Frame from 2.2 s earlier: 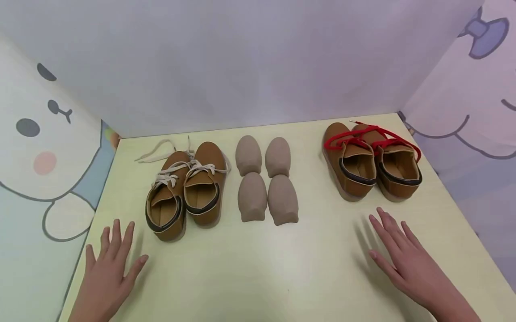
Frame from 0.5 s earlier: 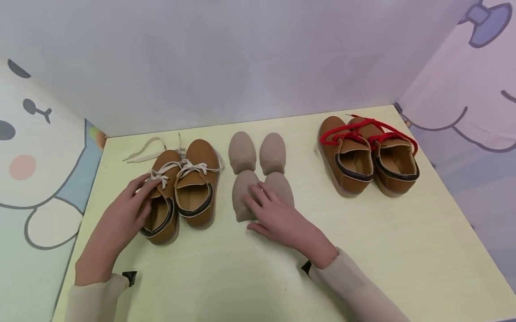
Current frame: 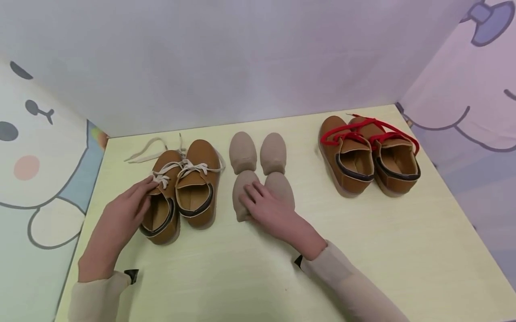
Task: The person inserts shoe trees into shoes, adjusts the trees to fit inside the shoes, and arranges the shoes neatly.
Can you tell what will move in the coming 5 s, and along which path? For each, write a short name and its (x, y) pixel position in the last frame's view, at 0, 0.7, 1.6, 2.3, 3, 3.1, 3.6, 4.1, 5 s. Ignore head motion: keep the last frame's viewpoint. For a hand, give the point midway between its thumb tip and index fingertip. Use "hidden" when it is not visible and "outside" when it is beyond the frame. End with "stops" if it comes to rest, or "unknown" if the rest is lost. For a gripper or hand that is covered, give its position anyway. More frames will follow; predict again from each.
beige foam shoe tree: (244, 195) (240, 195) (187, 213) (155, 232) (146, 226) (143, 225) (130, 229) (135, 221) (141, 215)
brown shoe with white laces: (163, 198) (162, 198) (161, 197) (161, 189) (162, 187) (162, 186) (164, 182) (163, 181) (160, 192)
left hand: (150, 193) (146, 193) (145, 190) (144, 193) (143, 194) (142, 194) (139, 193) (136, 193) (134, 207)
right hand: (244, 207) (239, 206) (187, 227) (152, 242) (130, 244) (125, 241) (118, 225) (128, 217) (139, 210)

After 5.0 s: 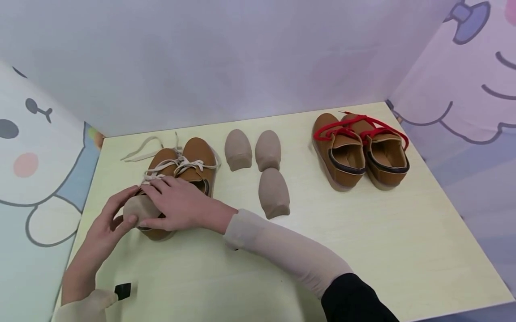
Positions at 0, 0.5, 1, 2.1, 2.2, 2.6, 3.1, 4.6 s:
beige foam shoe tree: (139, 210) (143, 205) (142, 203) (146, 203) (146, 203) (148, 202) (149, 202) hidden
left hand: (132, 203) (137, 200) (136, 199) (137, 200) (138, 199) (139, 192) (141, 195) (142, 191)
right hand: (136, 205) (142, 201) (144, 201) (145, 195) (145, 196) (145, 194) (151, 192) (153, 183)

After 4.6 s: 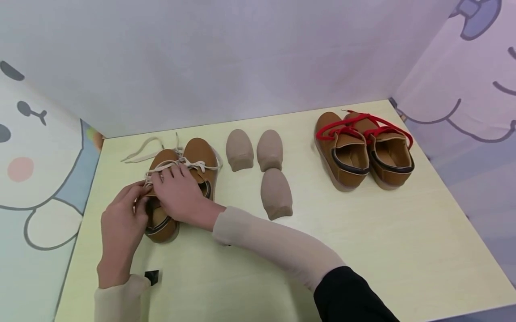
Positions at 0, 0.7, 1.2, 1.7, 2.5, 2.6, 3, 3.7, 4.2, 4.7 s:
beige foam shoe tree: (277, 193) (277, 193) (277, 193) (277, 193) (274, 191) (274, 191) (264, 192) (219, 197) (201, 203) (190, 203)
left hand: (143, 193) (156, 190) (179, 185) (178, 184) (176, 180) stops
right hand: (153, 185) (179, 190) (212, 192) (246, 197) (267, 205) (268, 205) (263, 202) (218, 211) (197, 217) (187, 216)

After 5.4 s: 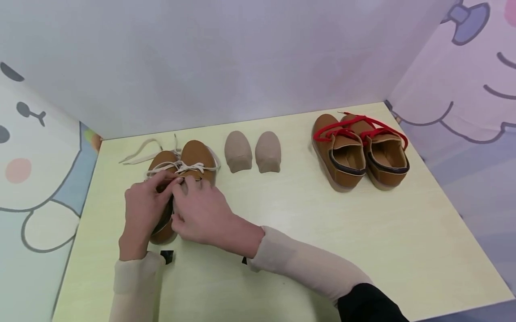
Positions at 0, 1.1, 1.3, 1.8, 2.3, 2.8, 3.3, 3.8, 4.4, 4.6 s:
beige foam shoe tree: (182, 190) (190, 200) (191, 198) (192, 193) stops
left hand: (174, 180) (179, 193) (179, 192) (180, 189) (180, 187) (180, 186) (180, 186) (183, 187) (180, 183) (180, 183)
right hand: (173, 203) (184, 195) (185, 193) (187, 188) (186, 185) (189, 186) (192, 186) (191, 184) stops

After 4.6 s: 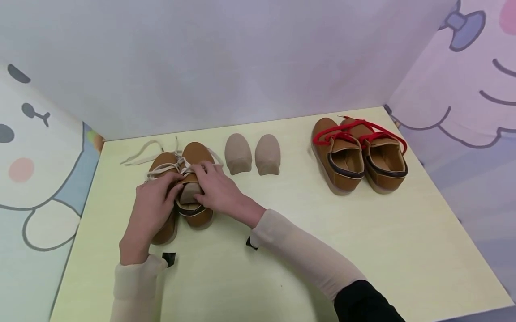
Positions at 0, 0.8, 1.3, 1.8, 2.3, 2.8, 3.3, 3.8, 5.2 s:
right hand: (190, 182) (191, 182) (191, 182) (191, 183) (191, 182) (191, 181) (193, 176) (191, 175) (197, 174)

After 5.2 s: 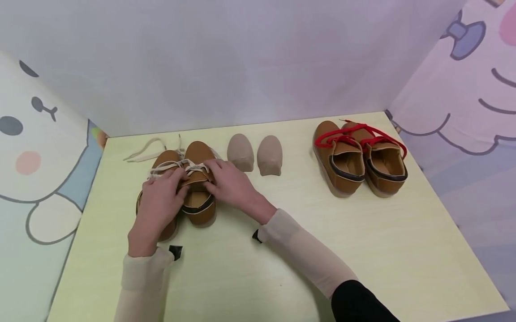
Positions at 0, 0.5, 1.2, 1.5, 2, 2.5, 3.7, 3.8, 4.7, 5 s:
beige foam shoe tree: (270, 156) (270, 156) (269, 151) (269, 151) (273, 157) (287, 159) (338, 168) (343, 168) (362, 175) (361, 176)
left hand: (184, 185) (195, 177) (212, 184) (213, 184) (214, 179) (236, 173) (301, 153) (308, 152) (345, 149) (348, 145)
right hand: (201, 173) (228, 164) (260, 163) (264, 162) (273, 164) (292, 164) (351, 173) (356, 175) (376, 181) (375, 181)

